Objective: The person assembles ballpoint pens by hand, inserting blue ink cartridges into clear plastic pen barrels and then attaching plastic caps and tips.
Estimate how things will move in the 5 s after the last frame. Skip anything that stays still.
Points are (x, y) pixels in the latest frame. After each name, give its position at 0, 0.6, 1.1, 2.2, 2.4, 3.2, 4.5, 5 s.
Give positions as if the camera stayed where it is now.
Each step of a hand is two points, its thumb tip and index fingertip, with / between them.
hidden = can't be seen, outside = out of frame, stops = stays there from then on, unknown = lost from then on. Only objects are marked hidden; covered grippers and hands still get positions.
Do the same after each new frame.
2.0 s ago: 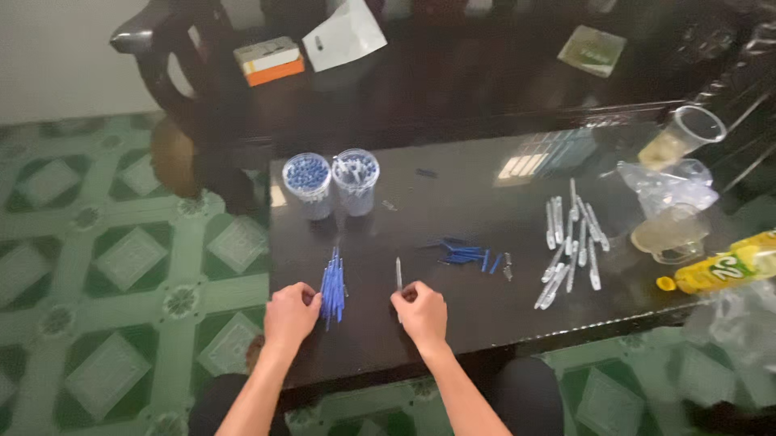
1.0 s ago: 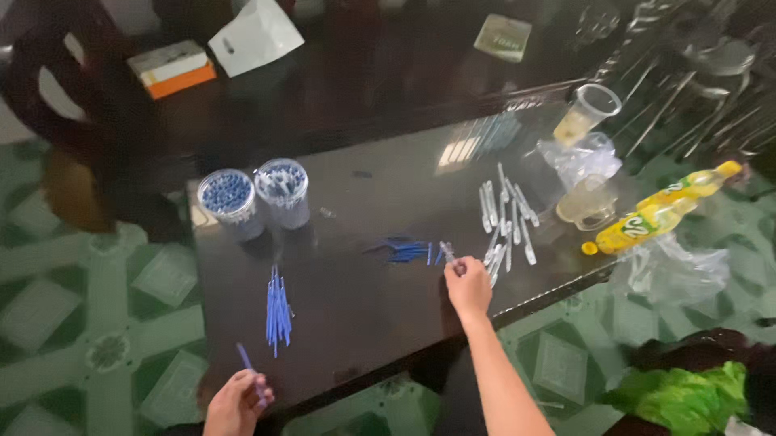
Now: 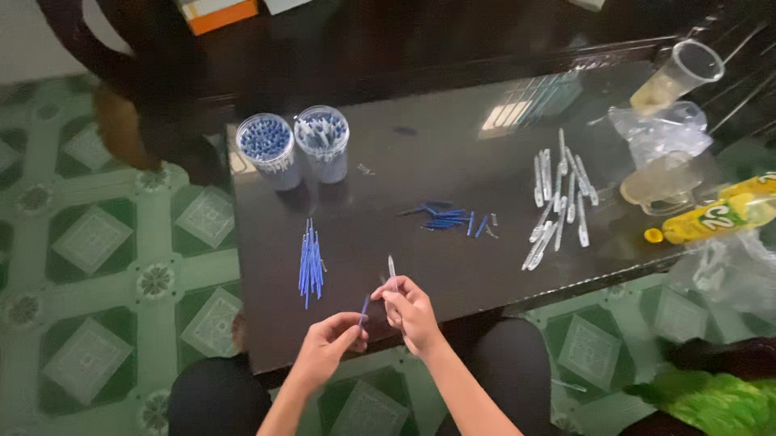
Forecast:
clear plastic pen barrel: (393, 279) (394, 282) (377, 295) (395, 271) (393, 274) (301, 273) (298, 294) (309, 311)
blue ink cartridge: (363, 317) (367, 318) (364, 322) (361, 310) (363, 311) (319, 302) (322, 305) (320, 314)
short blue pen plunger: (412, 212) (412, 212) (412, 212) (412, 212) (412, 212) (406, 214) (355, 320) (352, 323)
left hand: (357, 328)/(367, 323) (360, 328)/(373, 324) (362, 329)/(370, 309) (353, 325)/(361, 320) (355, 325)/(362, 319) (324, 305)/(327, 297) (329, 307)/(331, 304) (338, 311)/(352, 318)
right hand: (384, 290)/(384, 296) (385, 292)/(384, 303) (371, 308)/(371, 312) (396, 268)/(388, 264) (396, 270)/(389, 265) (403, 218)/(403, 208) (360, 327)/(357, 323) (362, 328)/(357, 325)

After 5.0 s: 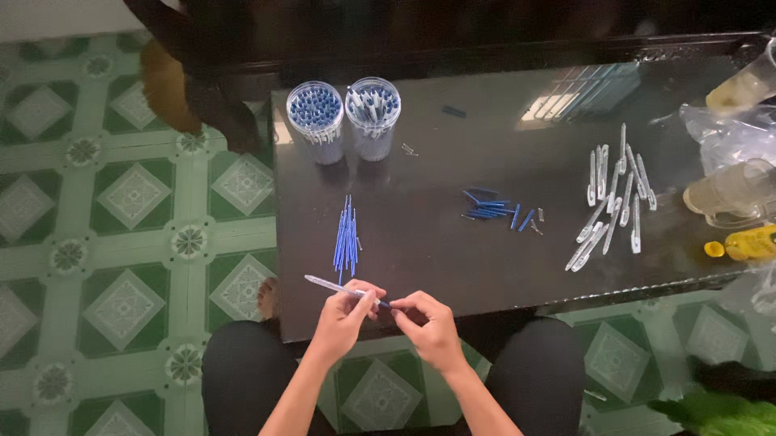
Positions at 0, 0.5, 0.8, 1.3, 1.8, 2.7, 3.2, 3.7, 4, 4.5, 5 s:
clear plastic pen barrel: (341, 288) (339, 282) (349, 282) (333, 122) (364, 91) (356, 102) stops
clear plastic pen barrel: (592, 222) (592, 222) (592, 222) (592, 222) (592, 222) (598, 212) (550, 208) (545, 229) (499, 242) (439, 272) (413, 282)
blue ink cartridge: (354, 293) (346, 286) (348, 282) (333, 122) (364, 91) hidden hidden hidden hidden hidden hidden
blue ink cartridge: hidden hidden hidden hidden hidden hidden hidden (361, 248) (397, 290) (405, 294) (392, 298)
small metal spring: (536, 229) (536, 229) (536, 229) (536, 229) (536, 229) (536, 229) (536, 229) (533, 232) (472, 252) (421, 270) hidden
left hand: (372, 292)/(385, 301) (370, 290)/(372, 298) (377, 293)/(378, 299) (325, 144)/(320, 138) (367, 108)/(365, 113) (335, 252)/(326, 250) (327, 244)/(334, 246) (362, 259)/(362, 261) (394, 302)/(398, 292) (396, 307)/(403, 301) (389, 306)/(396, 294)
right hand: (395, 312)/(389, 308) (389, 313)/(385, 313) (387, 312)/(384, 315) (395, 304)/(388, 306) (397, 305)/(389, 306) (587, 222)/(592, 228) (548, 227)/(540, 215) (533, 242)/(537, 243) (475, 254)/(474, 237) (419, 278)/(409, 278) (398, 291)/(390, 289)

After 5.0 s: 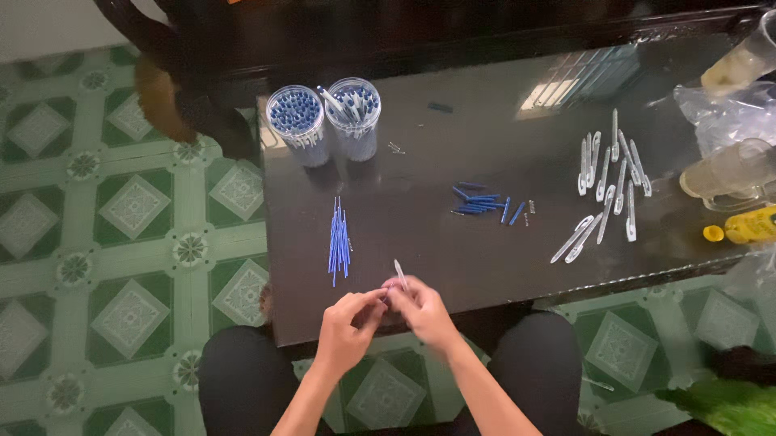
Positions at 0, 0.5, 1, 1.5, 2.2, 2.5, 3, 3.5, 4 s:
clear plastic pen barrel: (404, 282) (428, 269) (422, 270) (414, 277) (338, 266) (297, 272) (302, 280) (307, 280) (335, 286)
blue ink cartridge: (383, 299) (393, 304) (391, 306) (389, 308) (359, 296) (334, 287) (340, 289) stops
short blue pen plunger: (461, 193) (461, 193) (461, 193) (461, 193) (461, 193) (456, 195) (377, 299) (381, 303) (374, 302)
left hand: (381, 307)/(387, 294) (382, 318)/(391, 308) (381, 318)/(389, 311) (380, 318)/(389, 308) (364, 300)/(367, 292) (336, 289)/(336, 284) (339, 289)/(340, 286) (344, 291)/(345, 289) (371, 304)/(375, 301)
right hand: (390, 292)/(383, 290) (431, 268)/(428, 262) (423, 270)/(423, 265) (409, 278)/(416, 273) (432, 212)/(432, 208) (451, 195)/(458, 197) (378, 305)/(377, 305) (382, 306)/(381, 309) (376, 309)/(379, 307)

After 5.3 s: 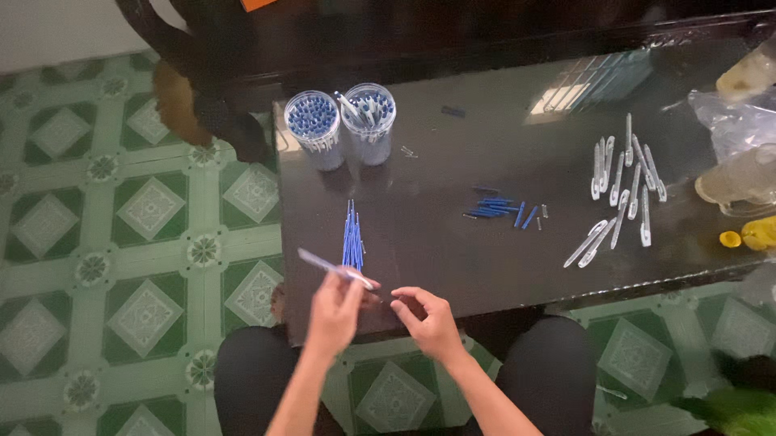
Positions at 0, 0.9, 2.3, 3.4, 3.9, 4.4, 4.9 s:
clear plastic pen barrel: (336, 269) (356, 103) (345, 109) stops
clear plastic pen barrel: (586, 243) (586, 243) (498, 243) (430, 313) (422, 323) (429, 299) (434, 290)
blue ink cartridge: (336, 269) (356, 103) hidden hidden hidden hidden hidden
blue ink cartridge: hidden hidden hidden (390, 306) (389, 310) (386, 317) (401, 322)
short blue pen plunger: (371, 286) (343, 84) hidden hidden hidden hidden hidden
small metal spring: (469, 217) (469, 217) (466, 220) (408, 288) (397, 298) hidden hidden
left hand: (361, 281)/(371, 284) (360, 127)/(363, 128) (342, 258)/(349, 260) (377, 316)/(384, 320) (381, 320)/(388, 312) (381, 324)/(390, 313) (389, 336)/(399, 327)
right hand: (394, 303)/(390, 299) (433, 285)/(430, 290) (466, 227)/(468, 217) (414, 282)/(413, 286) (402, 295)/(398, 299) (444, 275)/(436, 264) (458, 268)/(456, 260)

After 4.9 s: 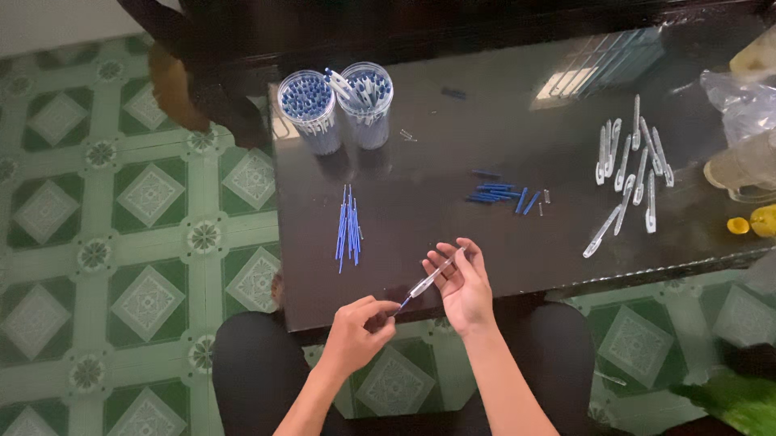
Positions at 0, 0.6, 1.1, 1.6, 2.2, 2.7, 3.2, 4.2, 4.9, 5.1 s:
clear plastic pen barrel: (435, 274) (404, 287) (380, 268) (356, 260) (360, 260) (331, 257) (327, 264) (327, 266) (338, 267) (345, 268)
blue ink cartridge: (401, 305) (396, 311) (384, 298) (369, 288) (370, 287) (357, 283) (359, 285) (355, 286) (356, 280) (358, 278)
short blue pen plunger: (487, 173) (487, 173) (487, 173) (487, 173) (479, 174) (402, 294) (389, 302) stops
left hand: (389, 320)/(400, 311) (394, 316)/(400, 301) (387, 303)/(388, 297) (373, 290)/(377, 283) (374, 291)/(377, 282) (360, 286)/(363, 278) (360, 287)/(361, 278) (359, 287)/(361, 280) (370, 293)/(373, 285) (376, 295)/(379, 289)
right hand: (459, 252)/(458, 244) (406, 260)/(405, 255) (384, 252)/(384, 226) unknown

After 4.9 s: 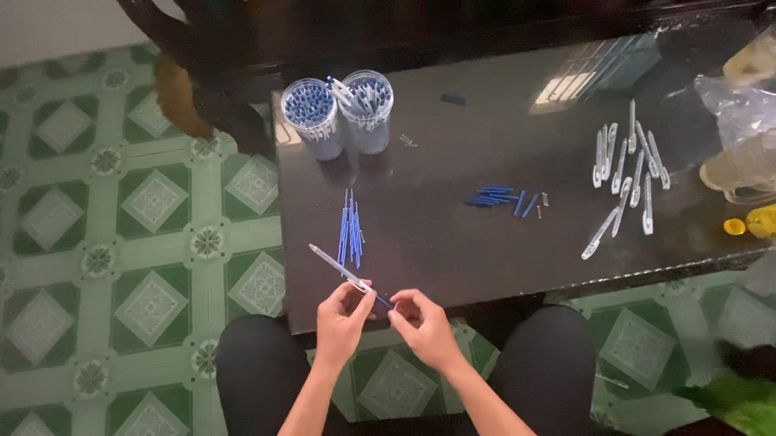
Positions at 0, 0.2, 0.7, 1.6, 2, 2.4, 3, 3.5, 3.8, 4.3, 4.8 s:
clear plastic pen barrel: (341, 269) (348, 271) (350, 278) (351, 286) (358, 287) (361, 288) (357, 288) (358, 287) (355, 288) (349, 252) (348, 91)
blue ink cartridge: (359, 282) (361, 280) (353, 281) (351, 286) (358, 287) (361, 288) (357, 288) (358, 287) (355, 288) (349, 252) (348, 91)
left hand: (373, 294)/(376, 287) (379, 296)/(381, 291) (377, 293)/(377, 278) (359, 285)/(369, 273) (337, 280)/(350, 275) (344, 280)/(356, 280) (339, 281)/(351, 275) (341, 280)/(354, 279) (339, 279)/(352, 280) (365, 266)/(362, 242) (346, 95)/(338, 86)
right hand: (392, 311)/(390, 305) (394, 307)/(391, 311) (394, 305)/(391, 307) (395, 303)/(391, 302) (401, 300)/(396, 298) (403, 301)/(398, 298) (400, 302)/(396, 302) (399, 305)/(396, 300) (398, 304)/(395, 304) (401, 298)/(397, 289) (414, 290)/(407, 290)

